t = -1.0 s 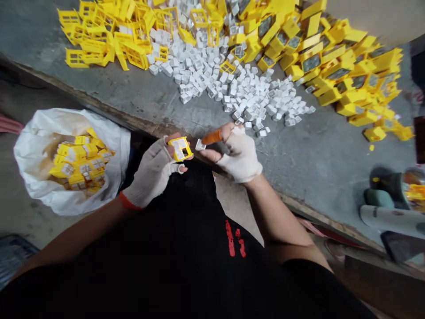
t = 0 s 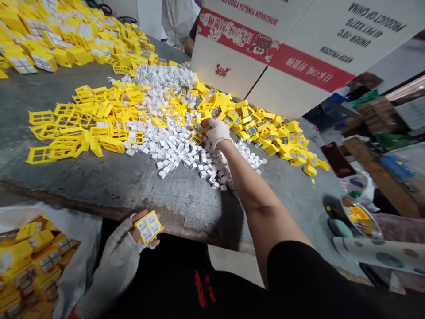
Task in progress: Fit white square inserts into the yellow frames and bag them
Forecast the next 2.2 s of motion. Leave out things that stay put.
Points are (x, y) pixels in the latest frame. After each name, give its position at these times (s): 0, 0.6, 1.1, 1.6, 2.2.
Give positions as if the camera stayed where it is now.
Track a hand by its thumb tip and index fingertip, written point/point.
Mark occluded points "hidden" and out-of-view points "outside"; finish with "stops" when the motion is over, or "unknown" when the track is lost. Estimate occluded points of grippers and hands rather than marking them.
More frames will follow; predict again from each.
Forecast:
yellow four-slot frame: (149, 227) (147, 232) (170, 257) (167, 259) (170, 258)
white square insert: (153, 229) (152, 234) (175, 260) (172, 264) hidden
yellow plastic housing: hidden hidden (199, 202) (196, 200) (186, 259)
left hand: (141, 224)/(143, 215) (145, 228)/(142, 219) (167, 255)/(165, 236) (161, 255)/(163, 243) (172, 253)/(173, 237)
right hand: (202, 131)/(198, 124) (200, 131)/(200, 121) (193, 207)/(184, 190) (200, 205)/(186, 192) (191, 297)/(176, 237)

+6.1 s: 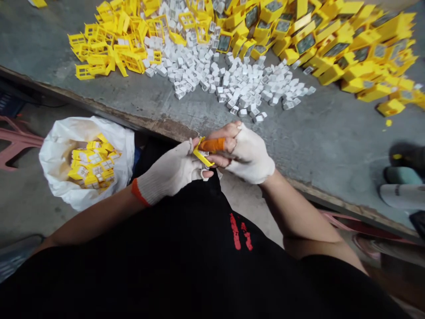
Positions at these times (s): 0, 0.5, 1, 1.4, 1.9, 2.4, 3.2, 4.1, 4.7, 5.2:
yellow four-slot frame: hidden (208, 149) (194, 146) (194, 138) (194, 135) (201, 137) (198, 147) (198, 142) (211, 144) (203, 139)
white square insert: hidden (214, 141) (191, 141) (191, 132) (191, 130) (198, 132) (199, 141) (195, 137) (208, 139) (200, 133)
white square insert: hidden hidden hidden hidden hidden hidden hidden (232, 131) (212, 142) (206, 136)
left hand: (199, 138)/(208, 143) (206, 140)/(210, 138) (196, 141)/(197, 137) (199, 135)/(197, 130) (195, 133)/(196, 128) (199, 128)/(203, 131) (200, 142)/(204, 142) (201, 136)/(201, 136) (212, 139)/(208, 137) (205, 130)/(201, 132)
right hand: (206, 161)/(194, 150) (214, 149)/(214, 143) (233, 136)/(226, 130) (252, 120)/(254, 118) (260, 122)/(255, 117) (249, 119)/(247, 121) (214, 155)/(201, 154) (248, 126)/(242, 119) (203, 148)/(209, 149) (264, 117)/(255, 112)

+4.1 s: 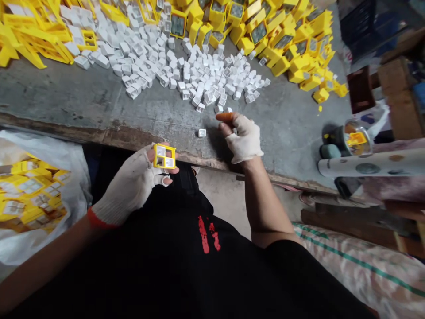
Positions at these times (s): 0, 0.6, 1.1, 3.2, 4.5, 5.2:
yellow four-slot frame: (165, 157) (179, 160) (169, 155) (129, 137) (144, 163) (142, 166)
white square insert: (161, 152) (175, 154) (165, 149) (121, 135) (138, 157) hidden
white square insert: (201, 133) (182, 151) (173, 150) (130, 131) (148, 157) hidden
yellow plastic housing: hidden hidden hidden (205, 45) (189, 138) (159, 161)
left hand: (166, 152)/(168, 148) (179, 157)/(175, 149) (169, 146)/(167, 145) (126, 131)/(123, 124) (138, 153)/(145, 149) (138, 158)/(147, 147)
right hand: (216, 127)/(210, 119) (172, 161)/(180, 157) (229, 115)/(221, 110) (205, 65)/(201, 33) (194, 141)/(179, 130) (163, 179)/(154, 142)

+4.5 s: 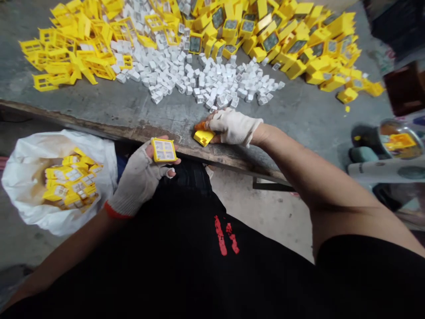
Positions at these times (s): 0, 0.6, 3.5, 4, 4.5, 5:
yellow four-slot frame: (164, 151) (162, 152) (176, 200) (109, 173) hidden hidden
yellow plastic housing: (203, 136) (176, 148) (188, 194) (110, 171) hidden hidden
right hand: (208, 139)/(194, 129) (179, 161)/(173, 134) (133, 225)/(134, 148) (142, 117)/(139, 111) (160, 30)/(155, 31) (123, 115)/(145, 126)

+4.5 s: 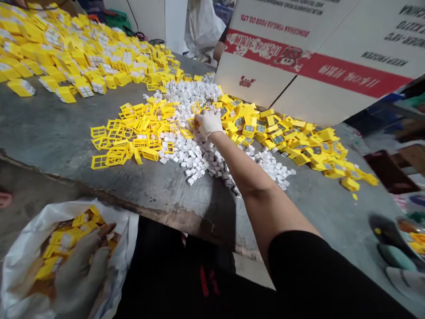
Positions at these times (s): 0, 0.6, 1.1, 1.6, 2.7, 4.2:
yellow four-slot frame: hidden (191, 235) (194, 245) (196, 254) (190, 236) (188, 233)
left hand: (107, 245)/(110, 231) (187, 230)/(182, 226) unknown
right hand: (200, 125)/(194, 123) (203, 251)/(200, 234) unknown

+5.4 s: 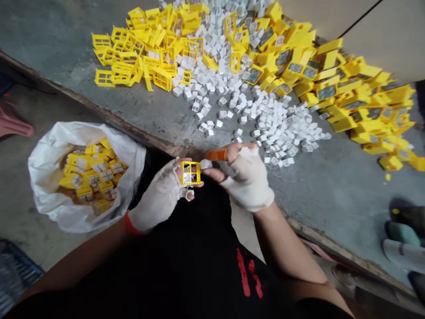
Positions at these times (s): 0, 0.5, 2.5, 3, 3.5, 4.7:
yellow four-slot frame: (191, 173) (189, 166) (172, 163) (168, 163) hidden (201, 187)
white square insert: hidden (193, 160) (176, 158) (172, 158) hidden hidden
yellow plastic housing: hidden hidden hidden hidden (234, 108) (216, 186)
left hand: (188, 163)/(190, 162) (185, 159)/(186, 158) (163, 155)/(174, 154) (161, 156)/(163, 149) unknown

